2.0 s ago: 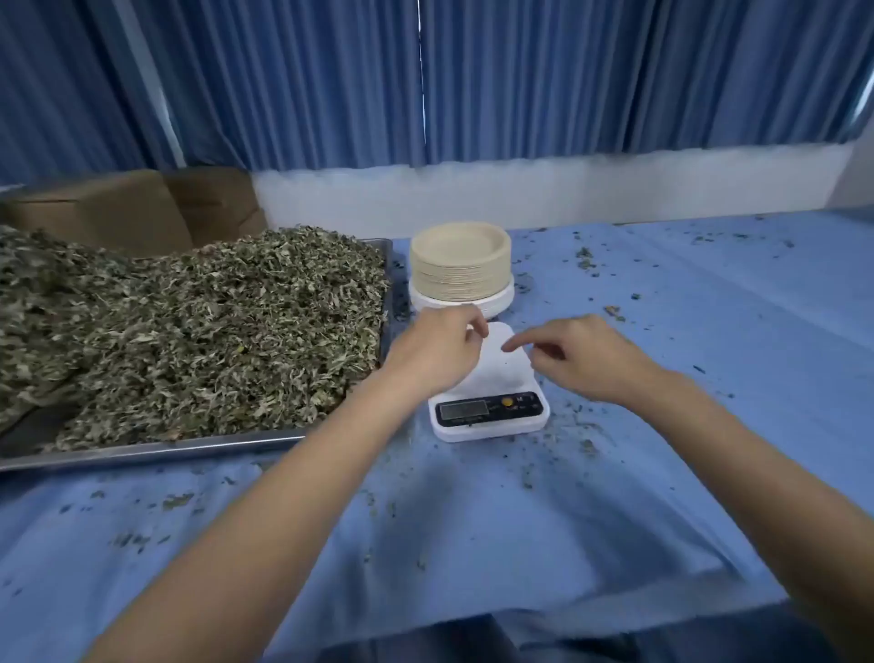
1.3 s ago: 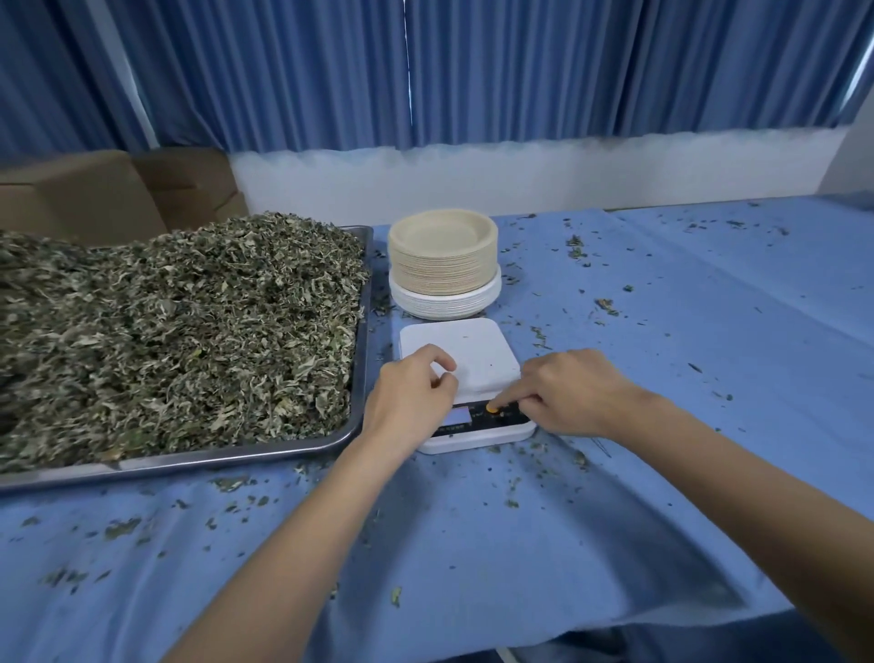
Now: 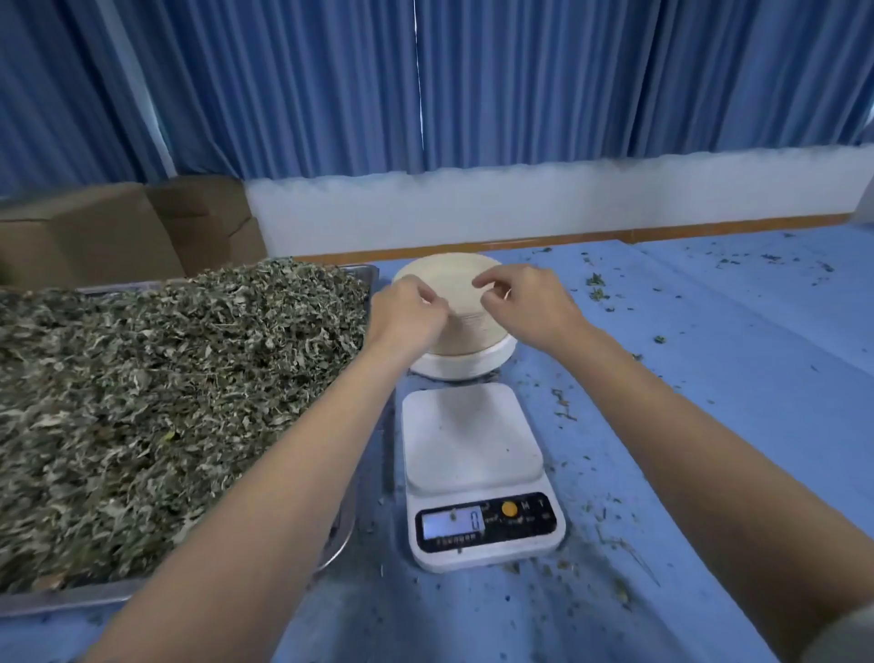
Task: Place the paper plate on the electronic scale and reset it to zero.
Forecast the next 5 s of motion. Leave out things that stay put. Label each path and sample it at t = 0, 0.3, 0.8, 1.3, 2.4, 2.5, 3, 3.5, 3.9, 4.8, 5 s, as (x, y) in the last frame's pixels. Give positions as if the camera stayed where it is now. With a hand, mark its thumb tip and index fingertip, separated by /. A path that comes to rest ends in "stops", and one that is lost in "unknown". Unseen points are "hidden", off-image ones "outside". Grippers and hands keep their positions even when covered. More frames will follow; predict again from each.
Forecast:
beige paper plate: (452, 282) (452, 282) (457, 271) (453, 258) (468, 414) stops
left hand: (435, 297)/(437, 299) (408, 286)/(393, 288) (396, 272)/(395, 262) (388, 258)/(388, 252) (394, 403)/(391, 409) (395, 404)/(389, 410) (399, 386)/(376, 377) (440, 376)/(441, 366) (464, 380)/(469, 372) (441, 372)/(449, 369) (378, 367)/(387, 363)
right hand: (490, 289)/(471, 280) (498, 275)/(506, 272) (514, 262)/(513, 256) (516, 249)/(514, 246) (533, 396)/(543, 394) (531, 395)/(540, 395) (531, 377)/(559, 374) (526, 429)/(553, 389) (530, 483)/(566, 404) (470, 397)/(478, 366) (384, 406)/(389, 382)

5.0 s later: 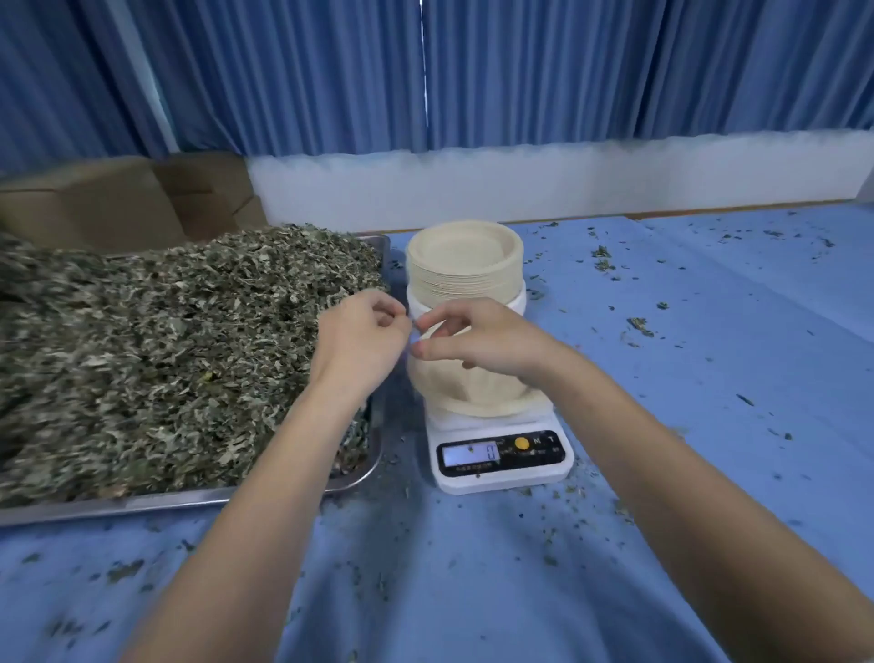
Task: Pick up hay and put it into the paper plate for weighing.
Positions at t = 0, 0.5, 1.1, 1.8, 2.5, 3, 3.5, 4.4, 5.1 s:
handful of dried hay: hidden (253, 365) (249, 309) (437, 276) (474, 358) stops
handful of dried hay: hidden hidden hidden hidden hidden hidden hidden (304, 367) (385, 278)
left hand: (400, 314)/(408, 310) (239, 355)/(235, 341) (211, 284)/(228, 288) (417, 246)/(427, 269) (443, 285)/(462, 291) (426, 287)/(449, 292) (323, 322)/(339, 325) (279, 353)/(293, 348) (355, 241)/(380, 250)
right hand: (407, 346)/(410, 328) (218, 420)/(240, 338) (242, 333)/(231, 291) (440, 290)/(421, 266) (477, 305)/(456, 299) (454, 310)/(433, 307) (326, 378)/(328, 352) (285, 388)/(276, 356) (357, 279)/(348, 266)

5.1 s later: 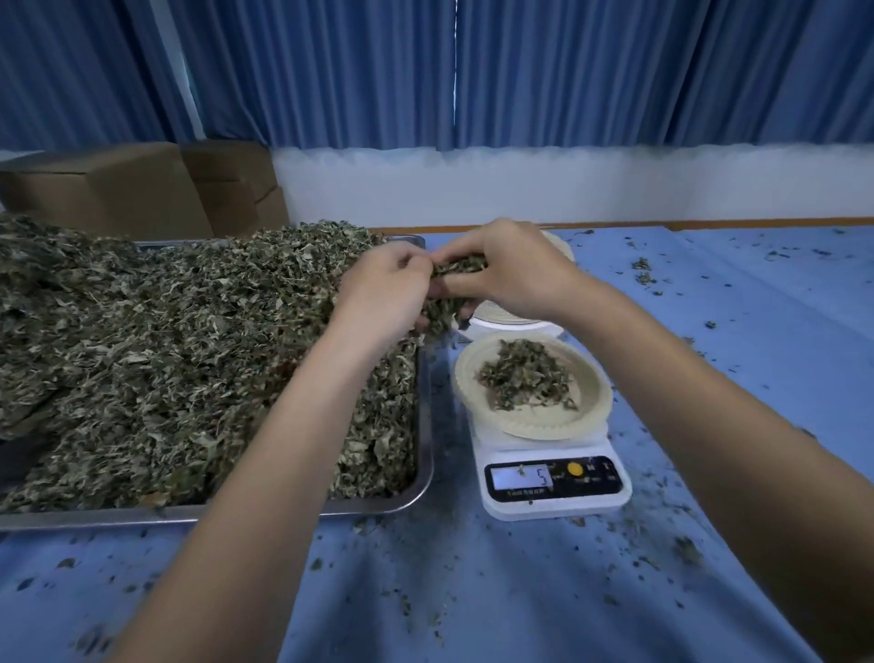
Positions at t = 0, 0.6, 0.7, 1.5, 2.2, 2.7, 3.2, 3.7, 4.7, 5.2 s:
handful of dried hay: (451, 290) (546, 324) (546, 318) (543, 307) (546, 305) (533, 322) (538, 346) hidden hidden hidden
left hand: (421, 249)/(448, 261) (515, 310)/(537, 320) (509, 311)/(539, 311) (518, 295)/(538, 301) (522, 292)/(545, 295) (507, 308)/(522, 302) (485, 303)/(506, 296) (381, 344)/(398, 348) (451, 331)/(460, 325) (492, 358)/(469, 347)
right hand: (423, 290)/(414, 276) (524, 313)/(535, 313) (523, 295)/(531, 298) (511, 281)/(514, 284) (515, 275)/(518, 280) (519, 306)/(494, 301) (503, 260)/(495, 268) (392, 325)/(382, 337) (454, 371)/(428, 332) (566, 365)/(588, 332)

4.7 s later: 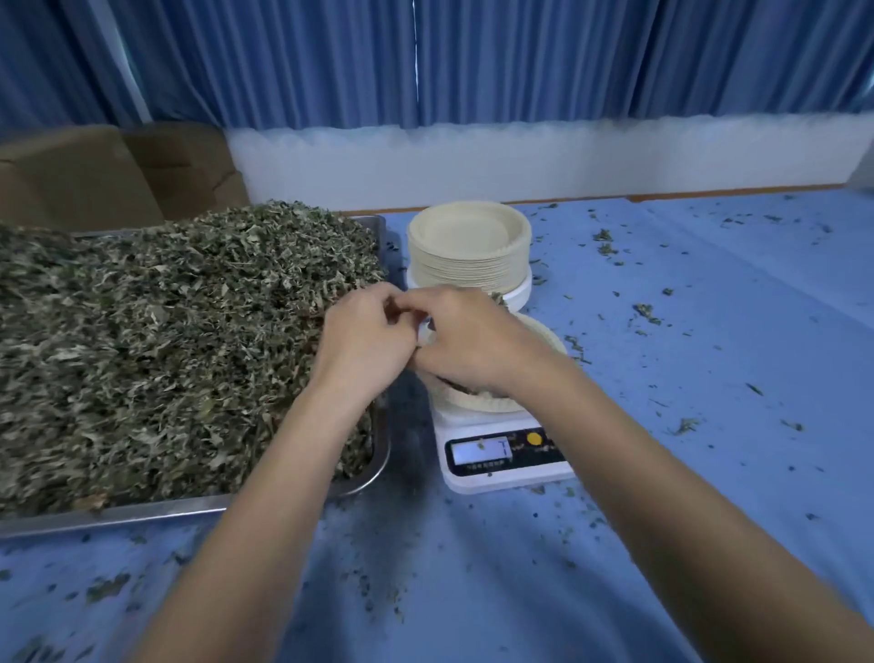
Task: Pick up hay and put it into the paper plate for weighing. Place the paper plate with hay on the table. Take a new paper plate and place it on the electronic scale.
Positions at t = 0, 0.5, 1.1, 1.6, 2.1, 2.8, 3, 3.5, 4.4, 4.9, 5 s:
beige paper plate: (494, 364) (496, 360) (555, 294) (639, 259) (601, 274) stops
beige paper plate: (468, 231) (468, 231) (468, 231) (468, 231) (468, 231) (468, 231) (468, 231) (474, 226) (498, 335) (492, 359) (491, 361)
left hand: (403, 308)/(413, 302) (450, 334)/(428, 324) (494, 287)/(495, 278) (591, 251)/(569, 246) (569, 262)/(558, 265) (568, 204)/(564, 176) (456, 215)/(436, 198) (422, 240)/(412, 234) (438, 342)/(414, 336) (437, 346)/(394, 334) (434, 330)/(392, 320)
right hand: (406, 348)/(378, 310) (522, 336)/(545, 302) (605, 272)/(610, 263) (686, 238)/(698, 226) (637, 258)/(647, 247) (577, 205)/(567, 187) (519, 210)/(527, 200) (529, 228)/(534, 224) (558, 318)/(570, 306) (548, 329)/(573, 322) (551, 316)/(573, 308)

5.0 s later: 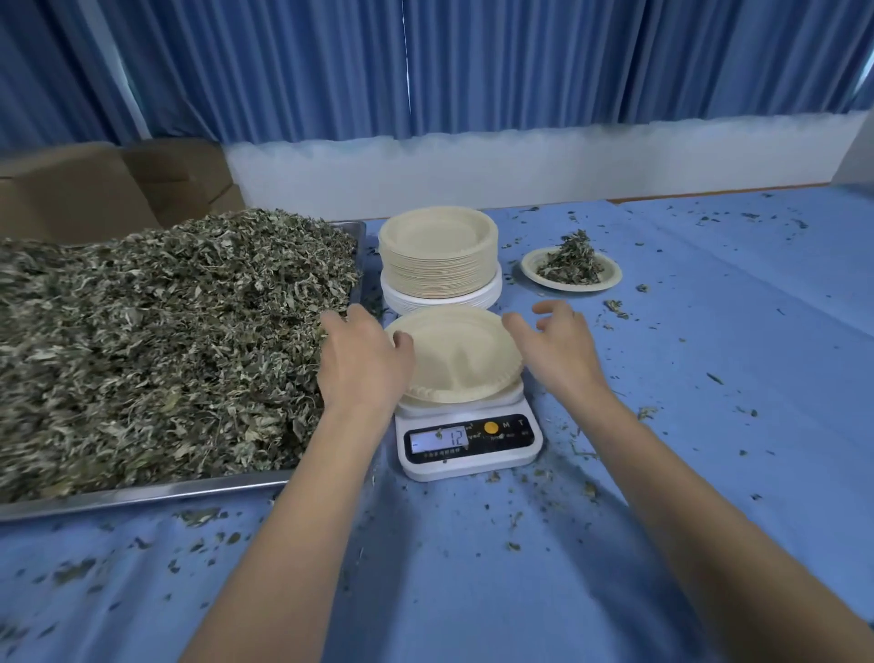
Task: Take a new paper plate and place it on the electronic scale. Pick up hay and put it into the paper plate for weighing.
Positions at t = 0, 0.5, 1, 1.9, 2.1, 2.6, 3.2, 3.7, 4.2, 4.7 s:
handful of dried hay: hidden hidden hidden (204, 300) (227, 265) (442, 311) (452, 343) stops
handful of dried hay: hidden hidden hidden hidden hidden hidden hidden hidden (268, 395) (250, 337)
left hand: (394, 326)/(354, 317) (389, 323)/(380, 309) (312, 315)/(298, 301) (158, 282)/(178, 270) (194, 254)/(205, 247) (420, 280)/(435, 293) (383, 292)/(412, 289) (392, 298)/(420, 296) (214, 332)/(240, 321) (202, 326)/(236, 324)
right hand: (507, 310)/(533, 303) (503, 312)/(522, 299) (375, 314)/(381, 286) (199, 304)/(205, 272) (209, 265)/(228, 233) (433, 300)/(434, 272) (421, 277)/(416, 283) (419, 278)/(414, 286) (249, 427)/(271, 382) (240, 336)/(232, 326)

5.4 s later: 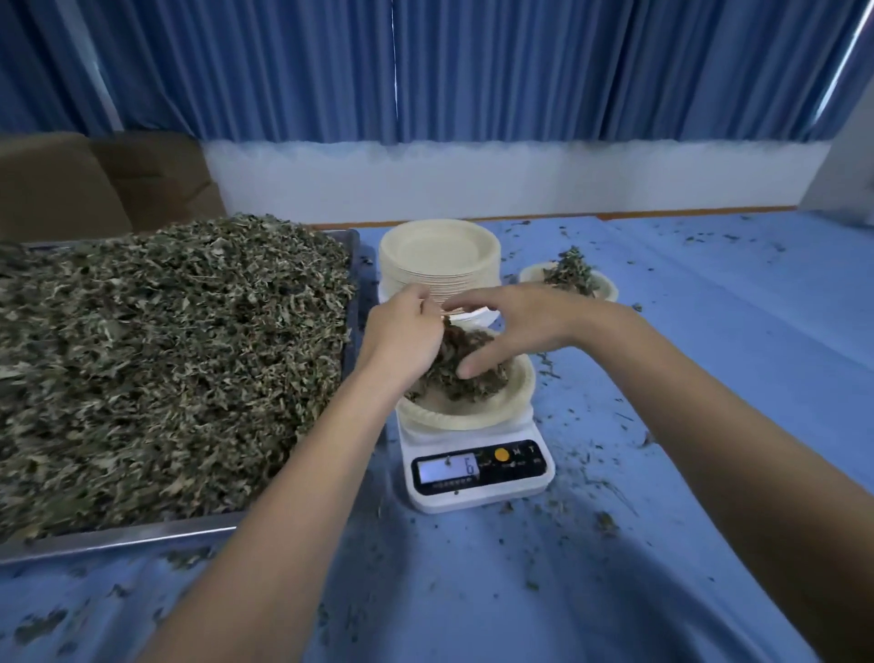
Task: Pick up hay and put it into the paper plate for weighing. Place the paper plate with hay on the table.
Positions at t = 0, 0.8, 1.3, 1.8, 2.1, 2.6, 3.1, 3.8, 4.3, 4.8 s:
beige paper plate: (457, 376) (457, 376) (457, 376) (457, 376) (462, 377) (611, 307) (688, 268) (653, 282) (660, 282) (660, 282)
left hand: (426, 296)/(433, 288) (397, 297)/(426, 287) (400, 301)/(421, 292) (382, 309)/(382, 298) (397, 332)/(381, 339) (557, 275)/(542, 277) (645, 241)/(636, 254) (643, 245)/(610, 263) (617, 214)/(610, 226) (416, 253)/(376, 241)
right hand: (454, 370)/(435, 305) (433, 306)/(433, 289) (433, 306)/(430, 292) (434, 284)/(437, 275) (489, 317)/(506, 322) (659, 259)/(652, 276) (725, 228)/(706, 263) (688, 247)/(686, 260) (628, 208)/(604, 218) (478, 241)/(485, 245)

